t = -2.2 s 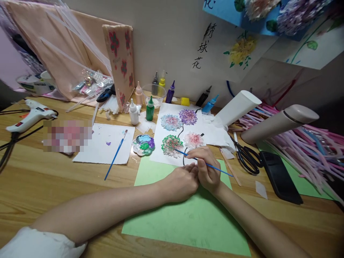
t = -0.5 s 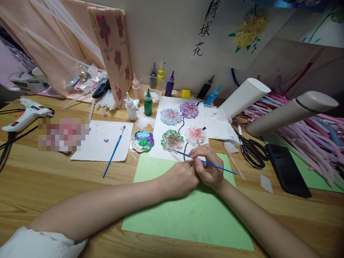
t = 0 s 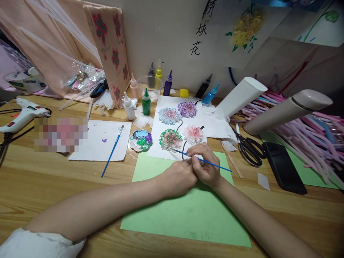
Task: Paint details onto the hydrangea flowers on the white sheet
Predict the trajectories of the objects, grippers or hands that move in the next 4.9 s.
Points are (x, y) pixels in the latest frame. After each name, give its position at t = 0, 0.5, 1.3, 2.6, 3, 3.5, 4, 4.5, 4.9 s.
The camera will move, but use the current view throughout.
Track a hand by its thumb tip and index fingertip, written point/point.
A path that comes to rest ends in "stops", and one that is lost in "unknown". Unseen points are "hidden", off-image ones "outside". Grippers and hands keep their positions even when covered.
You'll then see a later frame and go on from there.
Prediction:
blue paintbrush: (200, 160) (204, 160) (201, 160) (194, 158) (196, 159) (195, 159) (194, 160) (196, 161) (208, 161)
right hand: (194, 156)/(189, 158) (198, 156)/(191, 158) (195, 157)/(187, 158) (189, 156)/(180, 157) (191, 157)/(179, 157) (190, 157)/(180, 158) (188, 158)/(177, 157) (191, 158)/(180, 158) (204, 158)/(190, 159)

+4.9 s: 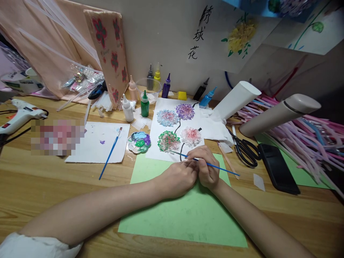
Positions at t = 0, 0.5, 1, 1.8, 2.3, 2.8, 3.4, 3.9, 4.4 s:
blue paintbrush: (205, 163) (196, 159) (199, 160) (197, 157) (202, 158) (202, 163) (200, 160) (167, 145) (158, 143)
right hand: (201, 159)/(188, 161) (193, 157)/(183, 159) (196, 157)/(184, 158) (196, 154)/(186, 158) (198, 154)/(188, 157) (197, 158)/(186, 160) (196, 156)/(185, 158) (157, 145)/(151, 148) (146, 143)/(145, 148)

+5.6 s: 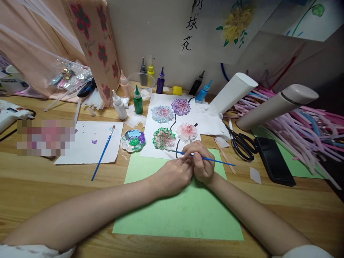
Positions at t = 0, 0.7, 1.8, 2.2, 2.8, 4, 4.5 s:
blue paintbrush: (200, 158) (204, 155) (196, 149) (196, 150) (197, 149) (198, 149) (204, 150)
right hand: (194, 152)/(185, 156) (199, 150)/(189, 155) (195, 146)/(188, 150) (194, 147)/(187, 151) (196, 146)/(188, 151) (196, 146)/(188, 151) (201, 145)/(191, 151)

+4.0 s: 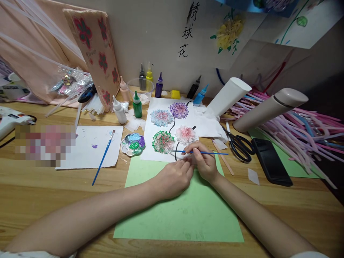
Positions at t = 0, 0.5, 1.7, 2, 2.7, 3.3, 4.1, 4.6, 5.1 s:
blue paintbrush: (197, 152) (202, 153) (197, 147) (199, 153) (200, 151) (199, 153) (197, 154) (197, 158) (197, 159)
right hand: (195, 149)/(187, 153) (199, 148)/(190, 154) (194, 142)/(183, 147) (196, 149)/(187, 154) (200, 146)/(189, 151) (196, 150)/(186, 154) (193, 150)/(184, 153) (192, 154)/(182, 156) (189, 154)/(179, 156)

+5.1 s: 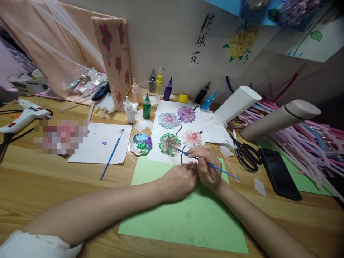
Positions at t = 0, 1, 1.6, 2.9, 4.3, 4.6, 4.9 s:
blue paintbrush: (205, 163) (202, 141) (211, 164) (219, 167) (211, 172) (208, 168) (210, 169)
left hand: (194, 180)/(195, 176) (193, 180)/(194, 175) (195, 180)/(198, 171) (195, 179)/(199, 170) (196, 180)/(195, 176) stops
right hand: (198, 157)/(187, 158) (199, 138)/(186, 139) (208, 160)/(198, 160) (215, 162)/(204, 164) (205, 167)/(197, 169) stops

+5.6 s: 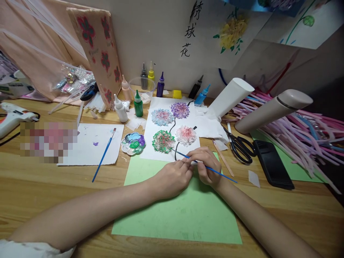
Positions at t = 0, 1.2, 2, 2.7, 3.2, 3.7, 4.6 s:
blue paintbrush: (203, 165) (197, 164) (196, 165) (195, 163) (155, 149) (149, 146) (201, 155)
left hand: (188, 176)/(191, 170) (188, 176)/(188, 173) stops
right hand: (196, 162)/(187, 161) (191, 160)/(184, 161) (189, 162)/(180, 161) (192, 161)/(181, 159) (147, 149)/(142, 153) (141, 145)/(138, 149) (193, 153)/(188, 151)

